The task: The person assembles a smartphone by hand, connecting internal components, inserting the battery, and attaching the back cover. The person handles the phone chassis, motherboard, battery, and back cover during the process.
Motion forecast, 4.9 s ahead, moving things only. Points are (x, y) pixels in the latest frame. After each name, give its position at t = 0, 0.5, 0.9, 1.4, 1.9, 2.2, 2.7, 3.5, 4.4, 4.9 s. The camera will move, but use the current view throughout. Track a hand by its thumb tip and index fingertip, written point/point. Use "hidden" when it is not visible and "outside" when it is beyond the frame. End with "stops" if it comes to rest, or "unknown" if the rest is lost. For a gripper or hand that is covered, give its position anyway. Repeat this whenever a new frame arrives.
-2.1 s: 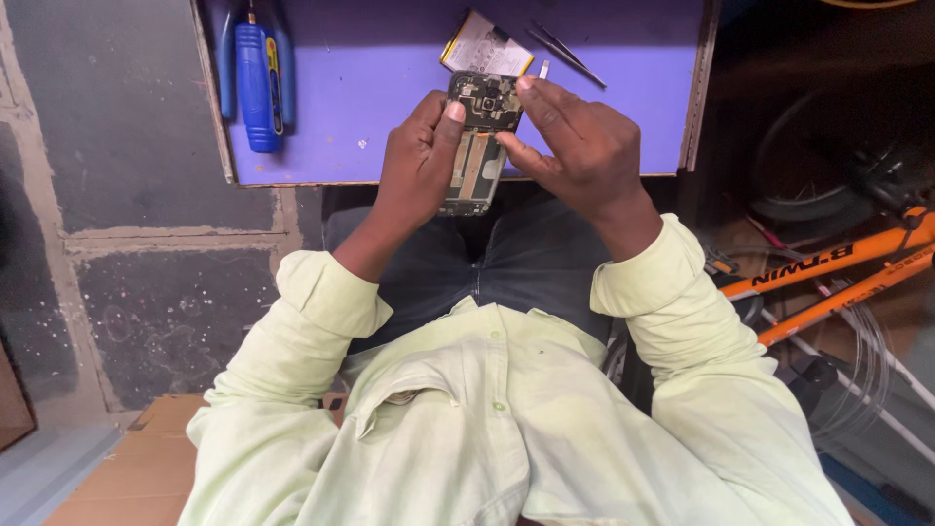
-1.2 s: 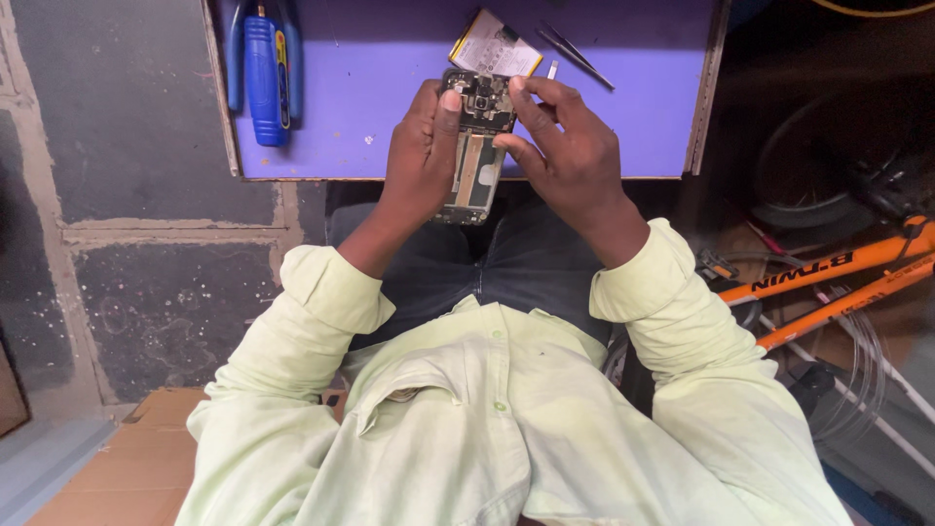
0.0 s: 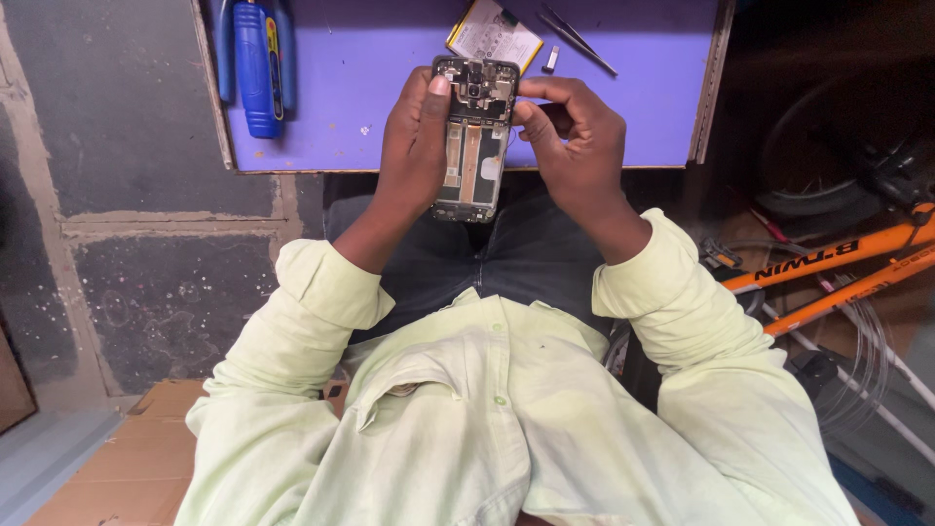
open smartphone chassis with motherboard: (472, 139) (467, 133) (480, 144) (483, 147) (479, 148) (469, 153) (469, 160) (479, 147) (492, 146) (491, 147)
left hand: (439, 80)/(463, 92) (435, 77)/(461, 84) (465, 94)/(481, 96) (481, 104)/(483, 100) (479, 100)/(479, 103) (475, 94)/(459, 110) (468, 100)/(459, 92) (491, 121)/(476, 94) (463, 115)/(487, 91) (472, 116)/(490, 95)
right hand: (522, 108)/(524, 86) (539, 99)/(539, 87) (524, 107)/(524, 84) (521, 108)/(521, 94) (520, 110)/(517, 92) (498, 134)/(501, 98) (493, 140)/(498, 100) (510, 127)/(512, 91) (526, 113)/(527, 84) (524, 115)/(524, 84)

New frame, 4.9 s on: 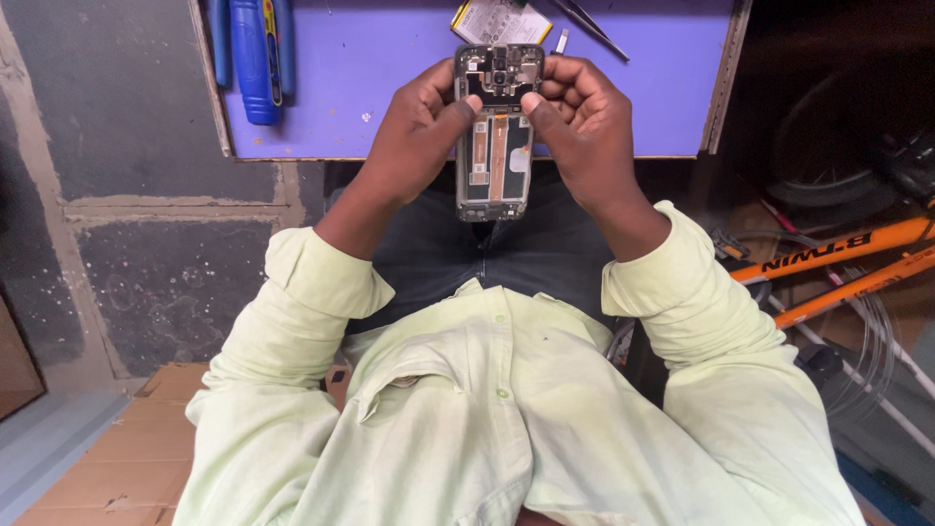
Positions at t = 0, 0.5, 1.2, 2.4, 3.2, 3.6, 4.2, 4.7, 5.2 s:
open smartphone chassis with motherboard: (495, 133) (494, 136) (491, 137) (495, 150) (491, 127) (489, 108) (489, 109) (488, 121) (476, 119)
left hand: (476, 100)/(494, 78) (461, 75)/(482, 89) (488, 103)/(498, 81) (479, 86)/(487, 85) (481, 100)/(489, 84) (481, 97)/(487, 66) (473, 87)/(487, 63) (477, 97)/(489, 76) (492, 99)/(481, 72)
right hand: (530, 100)/(531, 67) (528, 100)/(529, 64) (518, 108)/(529, 68) (512, 119)/(517, 94) (536, 101)/(534, 63) (531, 93)/(530, 62) (529, 98)/(532, 62) (527, 102)/(528, 68) (517, 110)/(520, 71)

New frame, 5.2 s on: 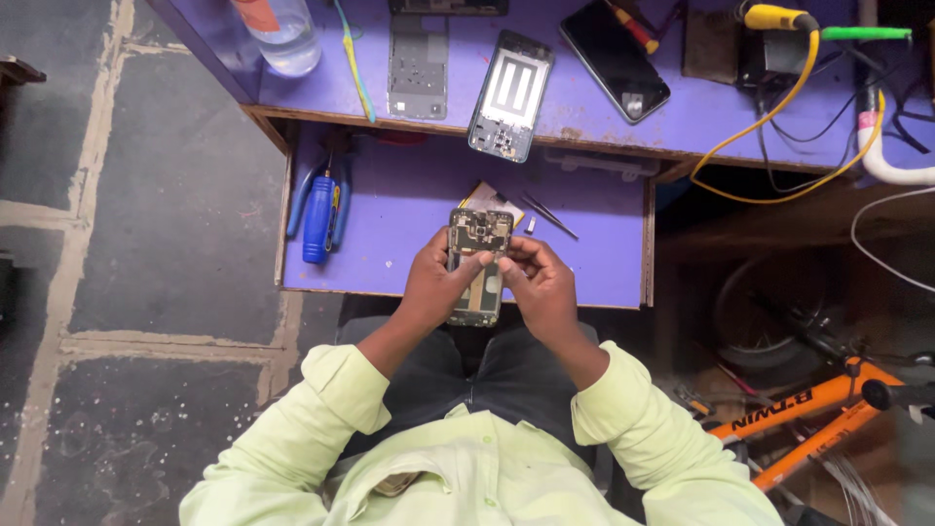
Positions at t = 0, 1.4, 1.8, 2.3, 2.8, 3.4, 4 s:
left hand: (489, 254)/(481, 240) (491, 268)/(489, 254) (480, 255)/(479, 240) (478, 252)/(477, 237) (487, 264)/(474, 242) (496, 277)/(483, 242) (498, 276)/(486, 243)

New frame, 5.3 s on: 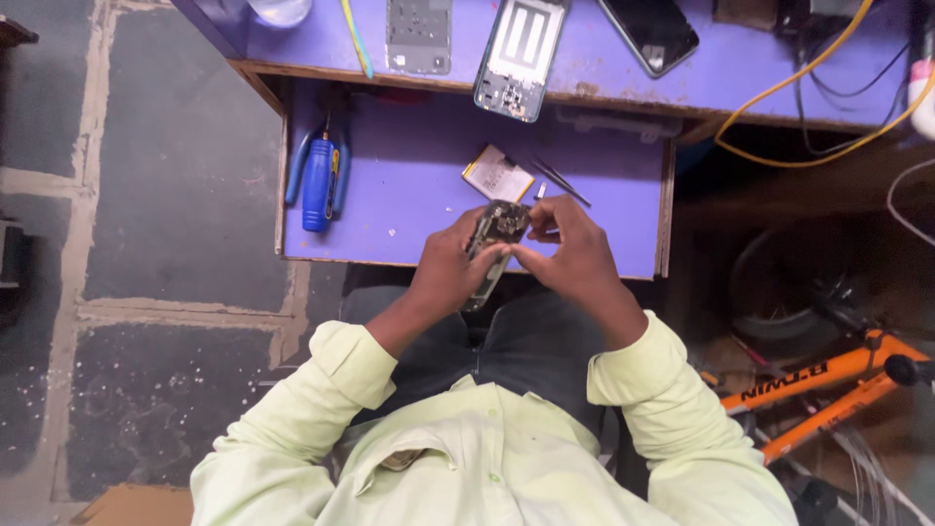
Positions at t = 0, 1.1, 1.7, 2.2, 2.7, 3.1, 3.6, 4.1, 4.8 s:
left hand: (508, 249)/(496, 208) (503, 244)/(494, 207) (502, 242)/(493, 216) (500, 239)/(493, 218) (500, 239)/(492, 219) (503, 240)/(495, 218) (494, 228)/(493, 221) (486, 222)/(478, 232) (482, 222)/(500, 218)
right hand: (514, 247)/(537, 214) (518, 224)/(534, 213) (522, 220)/(536, 215) (518, 218)/(532, 212) (513, 232)/(531, 212) (517, 222)/(528, 218) (517, 225)/(525, 223) (504, 242)/(513, 235) (523, 227)/(528, 205)

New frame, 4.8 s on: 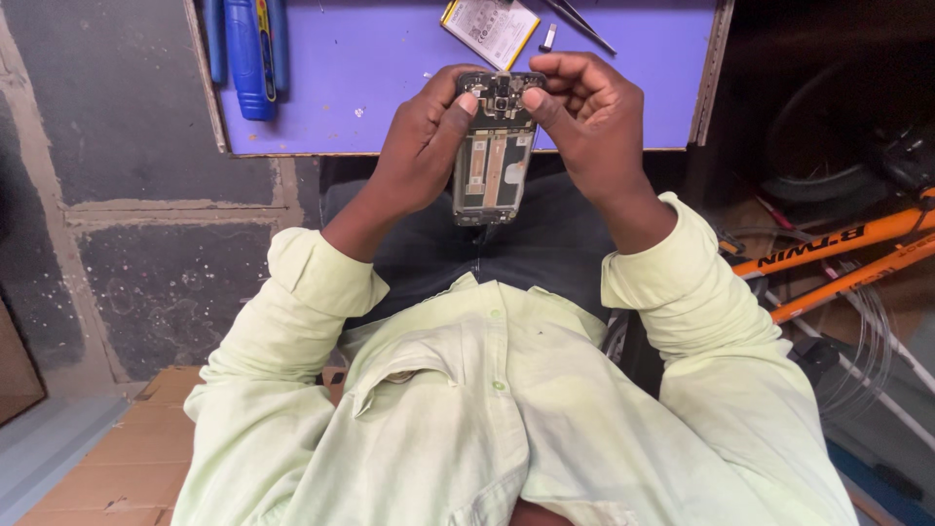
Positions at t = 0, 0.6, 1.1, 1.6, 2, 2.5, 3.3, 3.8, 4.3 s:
open smartphone chassis with motherboard: (494, 148) (496, 149) (494, 141) (484, 137) (484, 136) (474, 139) (475, 138) (476, 138) (473, 145)
left hand: (470, 96)/(496, 87) (471, 120)/(496, 74) (481, 98)/(516, 86) (484, 103)/(515, 61) (481, 102)/(512, 86) (474, 98)/(496, 88) (489, 111)/(494, 90) stops
right hand: (528, 97)/(536, 62) (534, 90)/(551, 71) (537, 88)/(552, 73) (510, 129)/(546, 79) (510, 131)/(545, 76) (503, 130)/(527, 78) (513, 119)/(525, 66) (514, 118)/(524, 77) (508, 126)/(516, 84)

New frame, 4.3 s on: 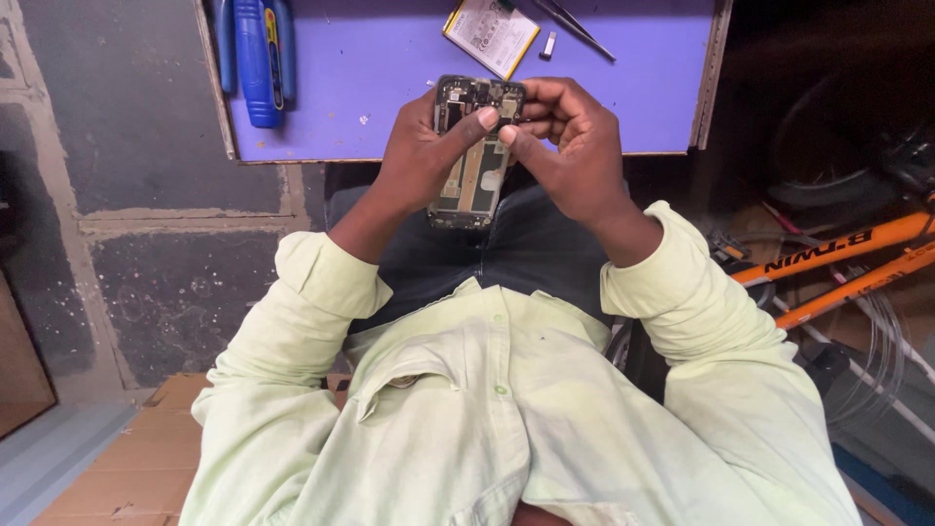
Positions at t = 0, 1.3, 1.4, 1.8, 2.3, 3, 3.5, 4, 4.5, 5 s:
open smartphone chassis with motherboard: (472, 150) (471, 150) (471, 151) (471, 154) (472, 155) (464, 146) (476, 150) (486, 140) (486, 135) (483, 132)
left hand: (488, 115)/(490, 103) (483, 115)/(484, 103) (485, 116)/(480, 102) (487, 114)/(477, 97) (480, 102)/(477, 106) (457, 74)/(464, 81) (497, 120)/(477, 90) (470, 119)/(480, 79) (479, 129)/(487, 89) (476, 130)/(485, 75)
right hand: (505, 132)/(513, 91) (503, 133)/(512, 91) (503, 135)/(513, 89) (502, 135)/(511, 91) (504, 137)/(510, 96) (513, 128)/(505, 107) (513, 130)/(513, 119) (527, 114)/(523, 101) stops

